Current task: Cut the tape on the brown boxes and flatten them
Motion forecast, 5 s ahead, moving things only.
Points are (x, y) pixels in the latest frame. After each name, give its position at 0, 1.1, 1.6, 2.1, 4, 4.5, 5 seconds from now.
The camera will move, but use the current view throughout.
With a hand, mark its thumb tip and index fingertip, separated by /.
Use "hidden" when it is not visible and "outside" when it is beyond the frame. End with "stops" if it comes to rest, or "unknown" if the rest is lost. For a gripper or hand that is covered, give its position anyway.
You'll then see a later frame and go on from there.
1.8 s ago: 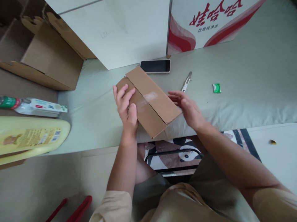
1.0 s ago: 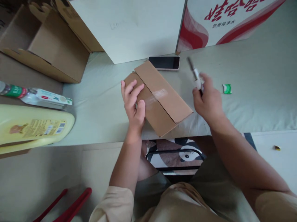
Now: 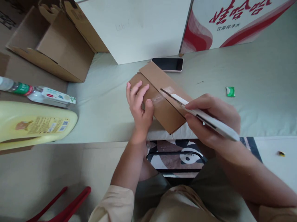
brown cardboard box: (161, 97) (162, 97) (156, 99) (153, 91) (169, 97) (173, 121) (179, 151)
white utility knife: (202, 115) (190, 118) (213, 89) (192, 96) stops
left hand: (150, 100)/(150, 86) (150, 99)/(151, 87) (137, 103)/(140, 89) (108, 95)/(127, 91) unknown
right hand: (186, 115)/(185, 113) (182, 119)/(174, 115) (204, 94)/(203, 89) (185, 119)/(182, 107) (221, 90)/(212, 100) unknown

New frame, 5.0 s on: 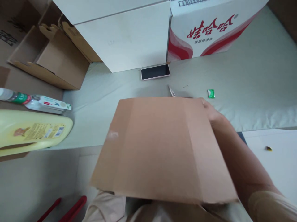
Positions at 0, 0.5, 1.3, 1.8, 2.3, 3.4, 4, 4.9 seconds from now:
brown cardboard box: (163, 148) (157, 83) (160, 95) (177, 80) (232, 26) stops
brown cardboard box: (51, 60) (51, 60) (51, 60) (51, 60) (51, 60) (38, 69) (131, 111) (146, 111)
right hand: (184, 110)/(190, 109) (197, 89)/(179, 91) (191, 97)/(187, 95) unknown

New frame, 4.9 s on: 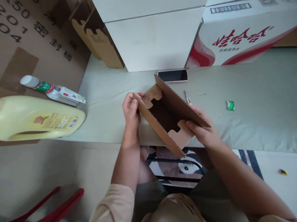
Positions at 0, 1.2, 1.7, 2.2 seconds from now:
brown cardboard box: (169, 116) (169, 90) (185, 100) (189, 101)
left hand: (135, 98)/(139, 100) (137, 92)/(144, 94) (145, 97)/(156, 101) unknown
right hand: (185, 121)/(181, 108) (186, 125)/(194, 101) (190, 134)/(177, 114) (193, 130)/(178, 114)

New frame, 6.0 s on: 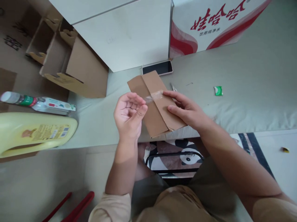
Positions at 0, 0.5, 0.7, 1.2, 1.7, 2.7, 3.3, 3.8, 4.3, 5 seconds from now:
brown cardboard box: (155, 104) (156, 102) (155, 103) (155, 102) (157, 100) (158, 100) (161, 99) (160, 99) (161, 100) (143, 90)
white utility knife: (174, 89) (174, 89) (174, 89) (191, 79) (185, 89) (165, 122) (170, 127) (170, 124) (216, 91) (186, 91)
left hand: (149, 107)/(137, 97) (156, 115)/(162, 112) (155, 118)/(160, 116) (158, 121)/(165, 115) (163, 120)/(168, 113) (164, 120)/(166, 114) (161, 121)/(164, 115) (161, 119)/(163, 115) (156, 120)/(158, 116) (112, 102)/(123, 98)
right hand: (165, 107)/(160, 94) (182, 100)/(184, 92) (180, 103)/(180, 95) (190, 90)/(193, 81) unknown

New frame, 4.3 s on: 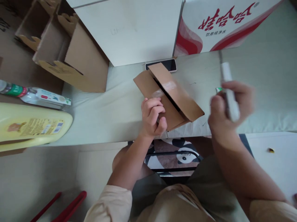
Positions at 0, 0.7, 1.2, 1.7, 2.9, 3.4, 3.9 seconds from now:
brown cardboard box: (168, 97) (148, 86) (158, 87) (158, 84) hidden (171, 150) (163, 83)
white utility knife: (228, 89) (191, 90) (195, 83) (195, 83) (195, 83) (195, 83) hidden
left hand: (163, 117)/(165, 113) (115, 96)/(126, 94) (126, 96)/(127, 99) (125, 104)/(128, 90) unknown
right hand: (206, 100)/(204, 89) (175, 111)/(177, 97) (171, 111)/(176, 93) (175, 104)/(183, 90) unknown

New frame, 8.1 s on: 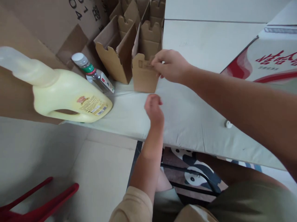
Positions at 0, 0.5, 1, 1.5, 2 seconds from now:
brown cardboard box: (148, 60) (217, 111) (228, 111) (219, 106) (215, 109)
left hand: (155, 95)/(156, 102) (171, 89)/(168, 90) (193, 97)/(190, 105) (194, 104)/(185, 84) (181, 102)/(192, 99)
right hand: (154, 66)/(157, 70) (272, 112)/(270, 121) (277, 144)/(233, 120) (243, 117)/(266, 96) (246, 121)/(237, 108)

